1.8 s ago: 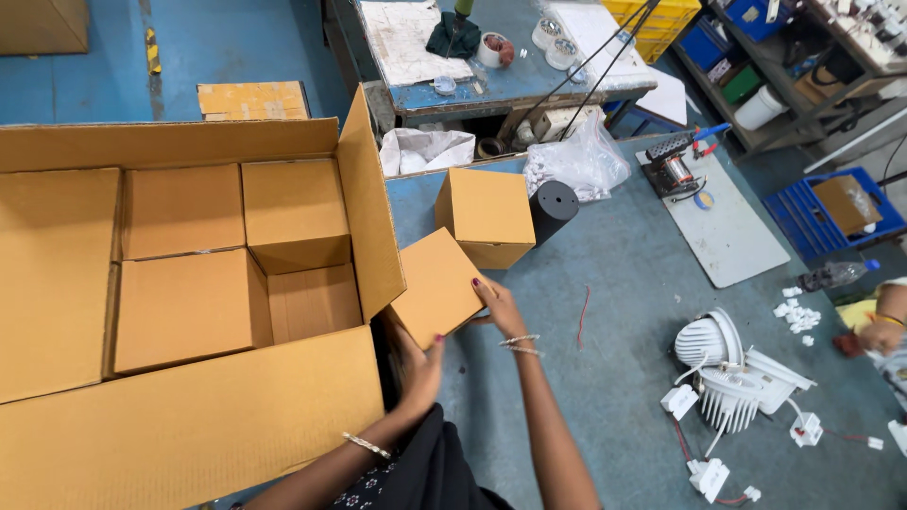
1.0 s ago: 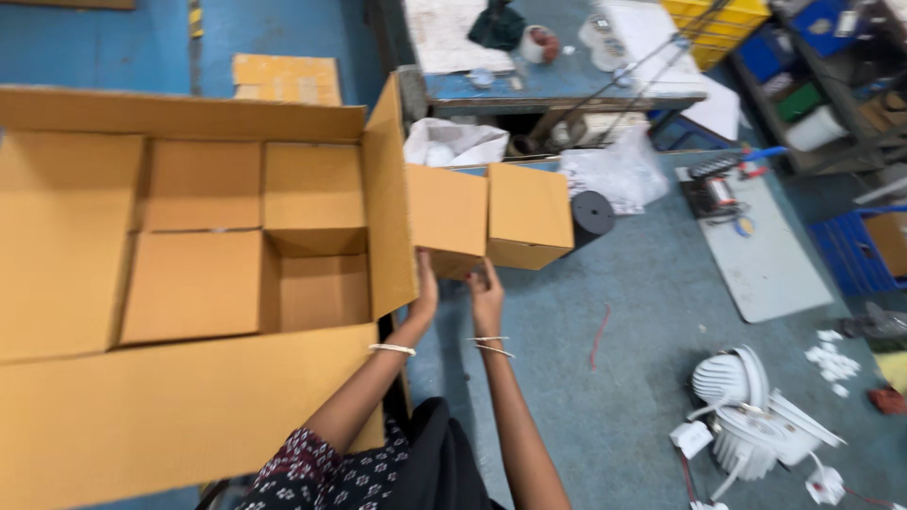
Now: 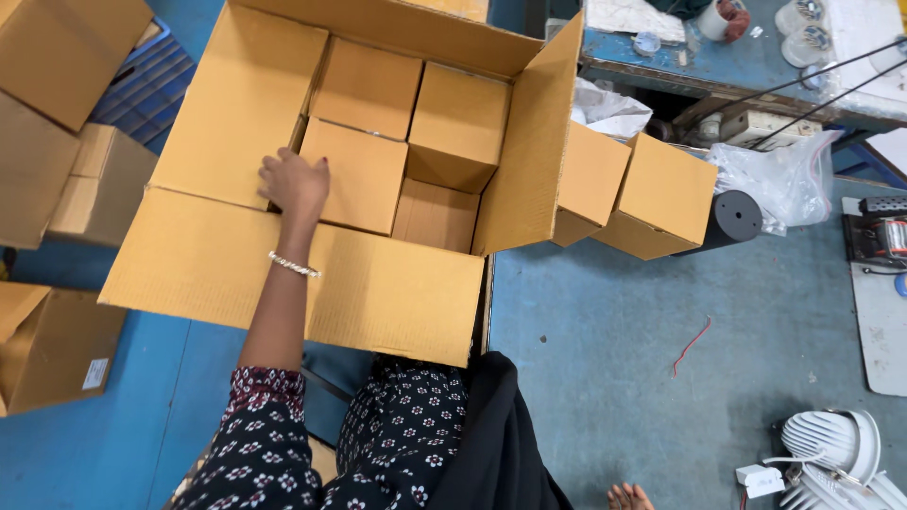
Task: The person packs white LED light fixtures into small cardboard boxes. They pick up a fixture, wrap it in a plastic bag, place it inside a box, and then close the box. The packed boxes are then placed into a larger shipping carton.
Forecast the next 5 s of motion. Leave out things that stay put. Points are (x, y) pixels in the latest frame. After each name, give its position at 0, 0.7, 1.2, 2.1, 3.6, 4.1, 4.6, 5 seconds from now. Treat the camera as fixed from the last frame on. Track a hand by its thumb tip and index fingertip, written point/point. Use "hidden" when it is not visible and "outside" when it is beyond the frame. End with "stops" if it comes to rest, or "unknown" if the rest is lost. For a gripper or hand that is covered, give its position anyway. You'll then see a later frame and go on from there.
small cardboard box: (353, 176) (403, 185) (394, 180) outside (612, 454) (609, 450) (596, 435) (589, 406)
left hand: (324, 164)/(280, 155) (427, 170)/(357, 138) (426, 176)/(350, 126) outside (569, 483)/(639, 476) (739, 464)/(737, 433) (605, 431)/(660, 400) (590, 351)/(625, 348)
right hand: (638, 475)/(626, 457) (629, 448)/(624, 436) (635, 459)/(628, 450) outside outside outside outside outside

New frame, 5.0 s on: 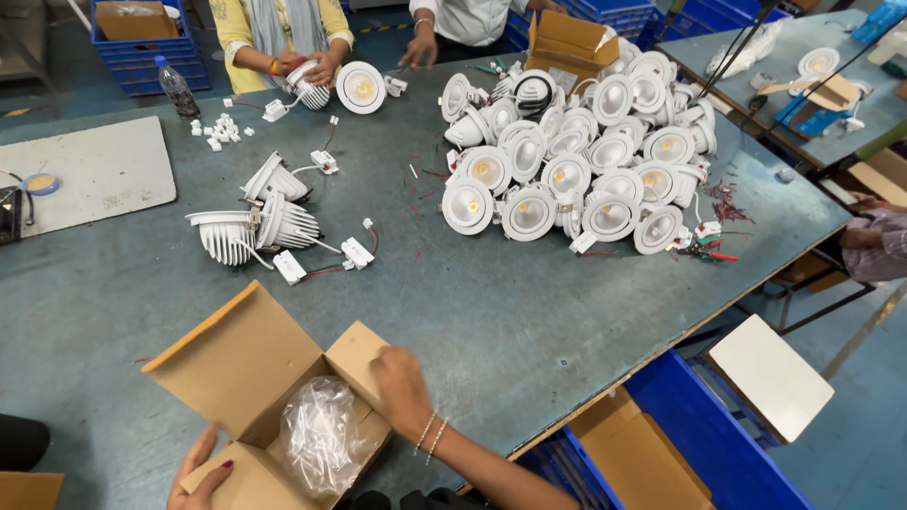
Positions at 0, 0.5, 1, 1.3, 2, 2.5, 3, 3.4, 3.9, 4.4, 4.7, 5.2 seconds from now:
small cardboard box: (298, 425) (284, 414) (135, 427) (127, 419) stops
clear plastic bag: (325, 433) (299, 424) (428, 313) (402, 338) (319, 371) (336, 400) (245, 412) (267, 370) (283, 363) (263, 370) (249, 360) (308, 373)
white LED light fixture: (288, 222) (288, 222) (288, 222) (288, 222) (288, 222) (288, 222) (288, 222) (280, 230) (282, 238) (303, 241) (388, 251) (455, 364)
left hand: (230, 464)/(212, 426) (201, 440)/(197, 414) outside/(14, 506) (150, 427)/(145, 411) (243, 387)/(263, 416) (279, 427)/(270, 408) (235, 420)/(241, 400) (222, 424)/(241, 414) (230, 420)/(249, 410) (204, 430)/(225, 415) (206, 390)/(222, 380) (347, 350)/(348, 336)
right hand: (379, 383)/(376, 367) (307, 420)/(306, 398) (466, 320)/(459, 309) (445, 336)/(438, 321) (392, 350)/(420, 312) (392, 333)/(388, 331) (309, 267)/(311, 230) (292, 252)/(285, 211) (283, 230)/(294, 214) (321, 219)/(303, 229) (432, 242)/(386, 243) (482, 337)/(452, 326)

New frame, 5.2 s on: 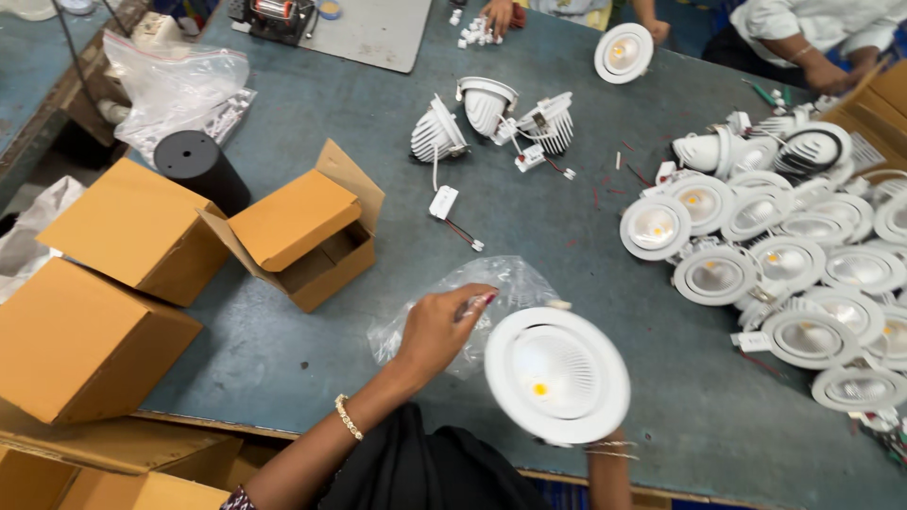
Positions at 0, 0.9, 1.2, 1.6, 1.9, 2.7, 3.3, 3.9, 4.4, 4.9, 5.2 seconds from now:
small cardboard box: (303, 234) (303, 234) (303, 234) (303, 234) (303, 234) (306, 227) (369, 258) (424, 291) (424, 286) stops
clear plastic bag: (465, 312) (488, 357) (476, 348) (466, 321) (459, 317) (440, 330) (418, 323) (389, 322) (391, 301) stops
white LED light fixture: (557, 374) (494, 354) (477, 347) (464, 329) (459, 331) (441, 338) (403, 336) (386, 330) (383, 304) (389, 315) (389, 315)
left hand: (488, 303)/(494, 291) (491, 374)/(512, 367) (467, 288)/(472, 297) (457, 250)/(460, 261) (445, 257)/(449, 270) (328, 265)/(320, 213) (287, 210)/(298, 190) (377, 220)/(381, 213) (382, 230)/(385, 222) (366, 225)/(344, 219) (379, 224)/(341, 231)
right hand: (599, 370)/(571, 336) (524, 352)/(495, 353) (504, 348)/(469, 350) (501, 332)/(488, 334) (516, 331)/(532, 323) (482, 323)/(487, 315) (515, 283)/(512, 286) (452, 281)/(450, 268) (451, 283)/(444, 269) (477, 322)/(497, 345) (476, 339)/(433, 352)

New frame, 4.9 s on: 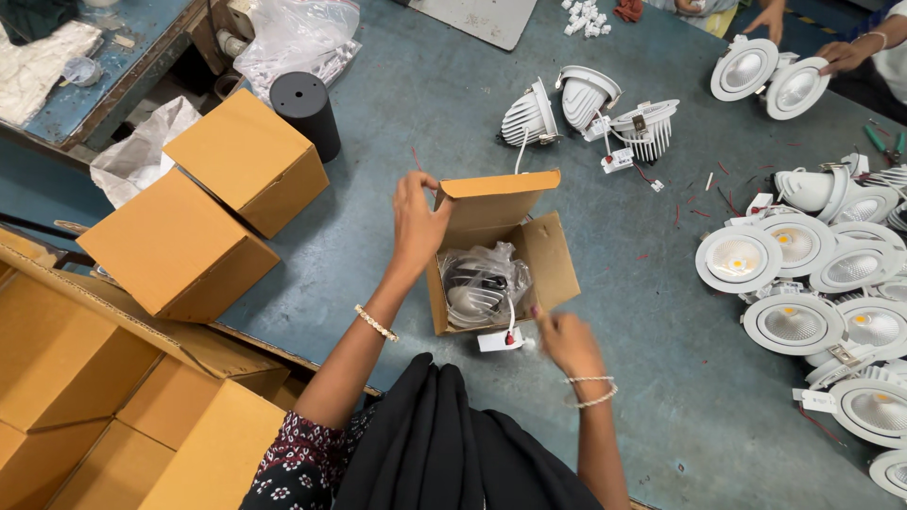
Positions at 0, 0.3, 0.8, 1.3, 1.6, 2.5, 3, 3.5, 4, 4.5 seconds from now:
small cardboard box: (490, 262) (493, 261) (493, 258) (493, 260) (490, 256) (487, 278) (481, 279) (483, 275) (403, 241) (219, 112)
left hand: (453, 196)/(433, 186) (464, 198)/(424, 198) (458, 188)/(429, 198) (449, 210)/(441, 209) (480, 244)/(473, 204) (445, 329)/(430, 285) (446, 335)/(445, 326) (445, 324)/(430, 290) (408, 314)/(401, 269) (232, 142)/(239, 137)
right hand: (533, 313)/(546, 340) (532, 330)/(485, 333) (504, 305)/(527, 279) (451, 279)/(444, 270) (559, 238)/(564, 230) (533, 315)/(533, 286) (529, 322)/(528, 308) (530, 303)/(530, 275) (444, 260)/(442, 201) (269, 76)/(264, 42)

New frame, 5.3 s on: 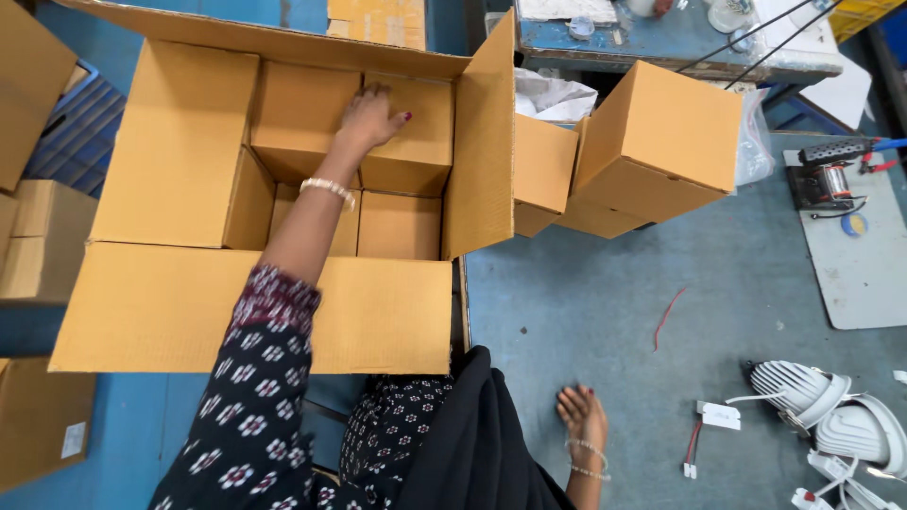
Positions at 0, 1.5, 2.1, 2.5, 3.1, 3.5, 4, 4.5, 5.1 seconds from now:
small cardboard box: (407, 130) (395, 204) (392, 103) (638, 385) (597, 455) (599, 469) (603, 480) (616, 492) (609, 484)
left hand: (413, 108)/(387, 78) (391, 156)/(387, 152) (404, 95)/(399, 92) (571, 325)/(567, 313) (569, 412)/(605, 373) (594, 413)/(613, 401) (580, 416)/(616, 411) (592, 429)/(635, 424) (623, 415)/(605, 406)
right hand: (592, 387)/(578, 381) (600, 416)/(590, 408) (606, 433)/(597, 424) outside/(662, 483) (581, 470)/(631, 489) (576, 429)/(638, 483) (567, 424)/(647, 476) outside outside

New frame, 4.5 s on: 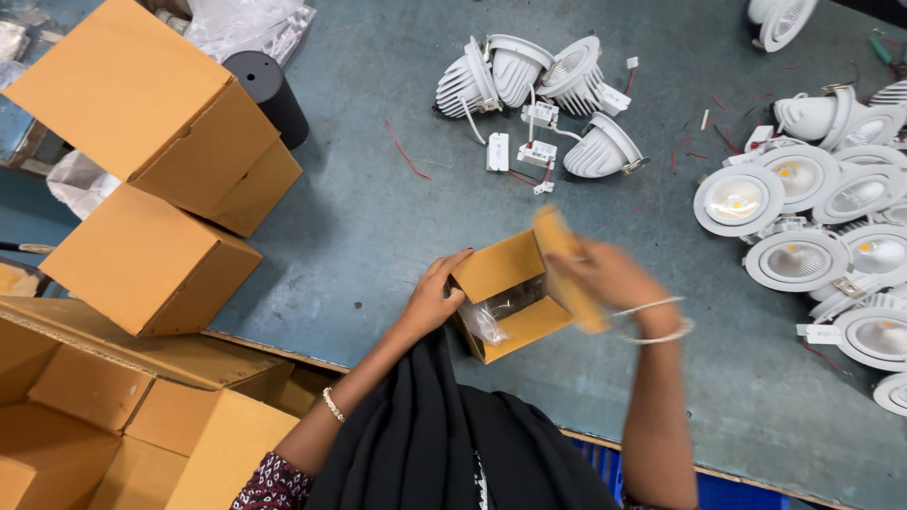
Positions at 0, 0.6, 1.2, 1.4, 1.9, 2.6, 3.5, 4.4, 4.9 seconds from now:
small cardboard box: (513, 295) (513, 289) (528, 282) (535, 292) (551, 276) (372, 180) stops
clear plastic bag: (489, 317) (489, 317) (489, 317) (489, 317) (555, 311) (560, 355) (505, 257) (488, 265) (550, 256)
left hand: (457, 291)/(467, 250) (460, 253)/(451, 260) (445, 257)/(444, 285) (461, 269)/(460, 298) (469, 268)/(464, 293) (471, 353)/(489, 313) (498, 246)/(474, 259) (519, 283)/(509, 290) (489, 276)/(473, 277)
right hand: (560, 263)/(572, 245) (581, 269)/(595, 254) (582, 317)/(581, 326) (595, 353)/(588, 362) (588, 343)/(579, 331) (678, 345)/(661, 349) (638, 261)/(638, 264) (521, 257)/(507, 241) (594, 227)/(583, 213)

